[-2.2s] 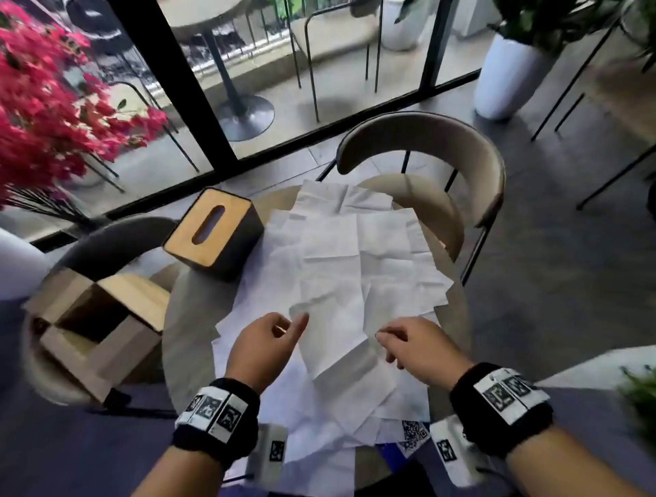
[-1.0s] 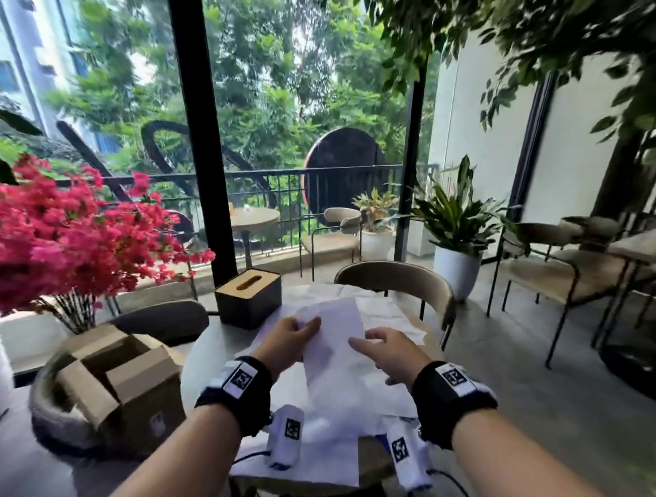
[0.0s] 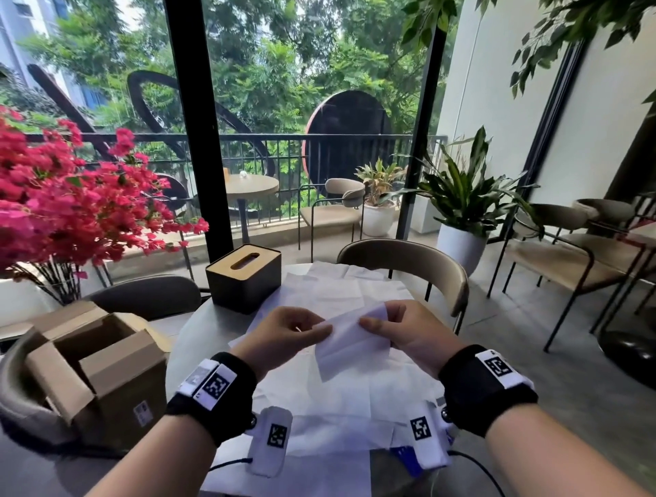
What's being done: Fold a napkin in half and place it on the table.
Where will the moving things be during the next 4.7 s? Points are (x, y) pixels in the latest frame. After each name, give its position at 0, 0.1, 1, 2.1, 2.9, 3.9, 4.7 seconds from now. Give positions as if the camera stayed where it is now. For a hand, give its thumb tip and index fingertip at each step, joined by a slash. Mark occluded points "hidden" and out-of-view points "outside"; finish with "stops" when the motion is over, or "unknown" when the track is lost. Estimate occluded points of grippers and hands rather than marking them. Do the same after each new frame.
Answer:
white paper napkin: (352, 341) (354, 343) (289, 337) (214, 333) stops
white paper napkin: hidden hidden hidden (339, 353) (363, 354) (348, 341) (353, 338)
left hand: (332, 324)/(329, 328) (332, 324)/(325, 333) (295, 335)/(297, 336) (264, 315)/(241, 327) (344, 308)/(350, 303) (332, 303)/(331, 279) (314, 298)/(336, 266)
right hand: (363, 320)/(358, 321) (364, 322)/(359, 321) (318, 330)/(315, 330) (373, 335)/(375, 336) (372, 340)/(378, 328) (382, 312)/(388, 315) (382, 306)/(355, 301)

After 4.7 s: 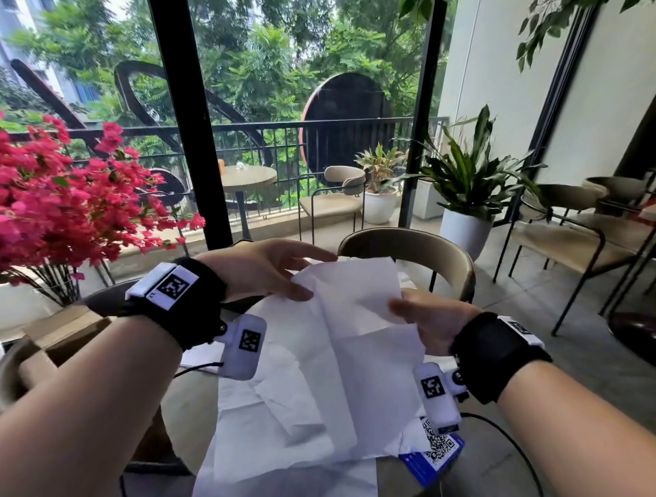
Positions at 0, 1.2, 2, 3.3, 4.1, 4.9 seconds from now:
white paper napkin: (354, 343) (399, 326) (414, 348) (364, 347) (347, 351) (270, 339)
left hand: (310, 301)/(333, 264) (370, 294)/(392, 343) (393, 329)/(399, 330) (338, 322)/(335, 302) (331, 338)/(334, 311) (280, 289)/(287, 299)
right hand: (384, 310)/(355, 303) (389, 259)/(381, 269) (420, 297)/(398, 306) (375, 317)/(375, 299) (367, 317)/(362, 292) (313, 310)/(315, 311)

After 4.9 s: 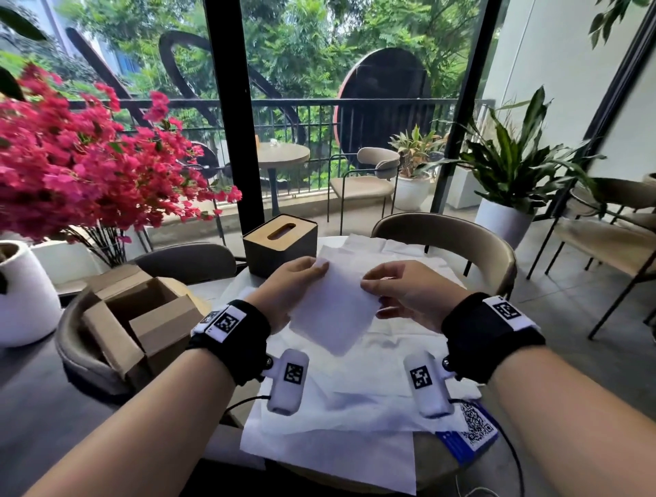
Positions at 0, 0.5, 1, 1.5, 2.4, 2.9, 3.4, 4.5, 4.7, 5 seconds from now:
white paper napkin: (336, 302) (256, 302) (246, 302) (269, 304) stops
white paper napkin: hidden hidden (389, 352) (389, 352) (389, 352) (389, 352) (392, 347) (394, 279) (402, 287) (398, 307)
left hand: (328, 261)/(333, 271) (268, 272)/(269, 288) (245, 279)/(237, 284) (304, 296)/(288, 300) (346, 324)/(329, 321) (367, 304)/(349, 279) (359, 295)/(348, 298) (396, 237)/(397, 239) (379, 268)/(371, 271) (379, 280)/(372, 291)
right hand: (360, 284)/(361, 285) (308, 292)/(305, 292) (375, 284)/(377, 292) (426, 309)/(430, 313) (420, 341)/(437, 342) (424, 350)/(434, 346) (429, 353)/(438, 351) (407, 282)/(390, 269) (410, 279)/(392, 275) (440, 254)/(401, 273)

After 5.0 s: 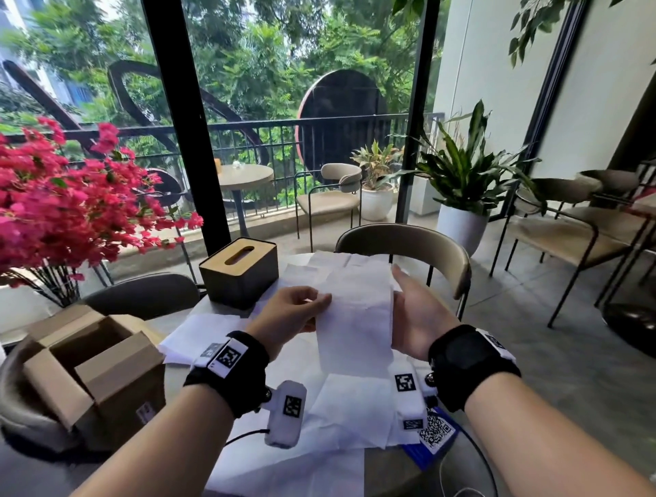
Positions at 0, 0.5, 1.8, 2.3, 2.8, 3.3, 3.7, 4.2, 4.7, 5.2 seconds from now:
white paper napkin: (356, 320) (360, 309) (358, 313) (354, 317) (348, 318) (333, 311) (283, 327) (204, 337) (201, 331) (198, 322)
left hand: (331, 296)/(325, 308) (340, 294)/(343, 275) (336, 301)/(342, 297) (329, 282)/(320, 282) (325, 287)/(326, 294) (330, 279)/(319, 270) (280, 304)/(274, 318) (190, 324)/(178, 337) (284, 299)/(269, 302) (346, 314)/(340, 296)
right hand: (385, 265)/(352, 287) (376, 295)/(370, 277) (371, 300)/(363, 286) (371, 289)/(370, 271) (368, 293)/(367, 279) (347, 299)/(349, 306) (320, 310)/(321, 312) (343, 319)/(345, 326) (381, 321)/(382, 325) (382, 322)/(384, 326)

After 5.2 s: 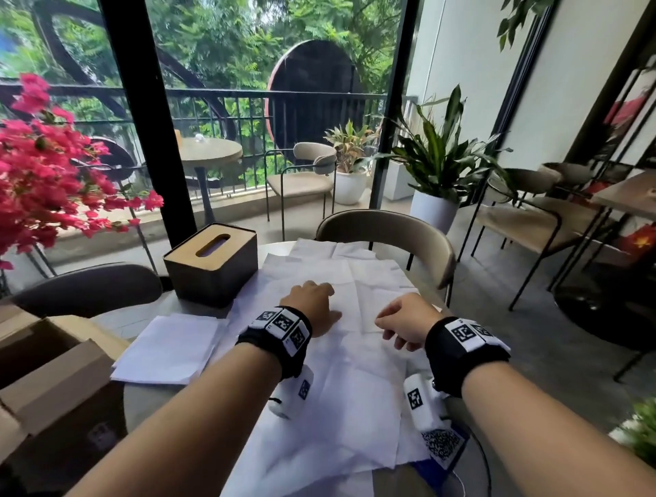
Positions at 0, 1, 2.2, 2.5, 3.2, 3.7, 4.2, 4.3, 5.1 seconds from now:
white paper napkin: (346, 304) (346, 304) (357, 264) (341, 264) (336, 316) (351, 322) (380, 310) (380, 313) (333, 311)
left hand: (339, 313)/(331, 291) (302, 282)/(285, 281) (338, 210)/(337, 218) (306, 202)/(311, 209) (321, 283)/(324, 294) (326, 282)/(324, 296) (374, 295)/(362, 258) (369, 286)/(359, 272) (297, 268)/(317, 294)
right hand: (380, 322)/(381, 325) (390, 304)/(391, 307) (387, 260)/(388, 253) (399, 239)/(371, 273) (377, 254)/(340, 287) (375, 286)/(359, 286) (372, 259)/(375, 261) (367, 252)/(372, 259) (340, 274)/(335, 279)

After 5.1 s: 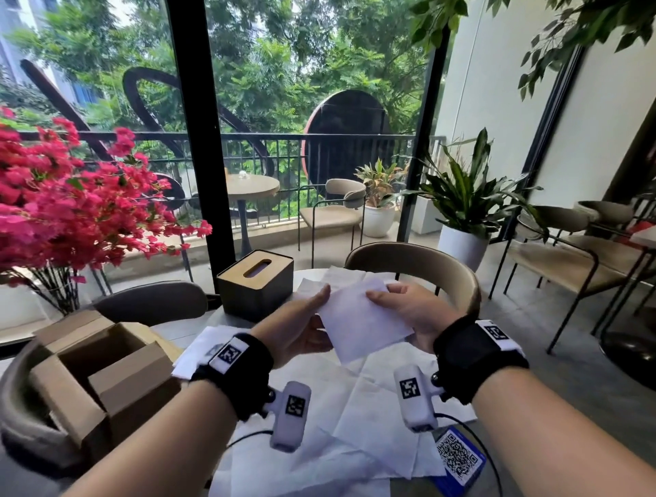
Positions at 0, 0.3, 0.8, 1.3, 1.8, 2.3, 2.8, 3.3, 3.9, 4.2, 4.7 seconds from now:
white paper napkin: (361, 320) (303, 339) (208, 350) (214, 352) stops
white paper napkin: (354, 410) (354, 410) (354, 410) (354, 410) (354, 410) (354, 410) (371, 391) (379, 388) (392, 358) (403, 356) (382, 360)
left hand: (331, 288)/(346, 313) (295, 325)/(302, 326) (206, 324)/(202, 337) (213, 335)/(202, 347) (292, 335)/(274, 338) (327, 348)/(303, 340) (337, 316)/(327, 324) (386, 323)/(375, 327) (353, 305)/(345, 325) (363, 301)/(380, 337) (360, 328)/(364, 336)
right hand: (367, 296)/(362, 300) (324, 321)/(319, 323) (306, 326)/(304, 329) (351, 334)/(349, 338) (401, 350)/(402, 352) (411, 369)/(414, 377) (409, 356)/(411, 365) (405, 289)/(370, 333) (388, 322)/(379, 322) stops

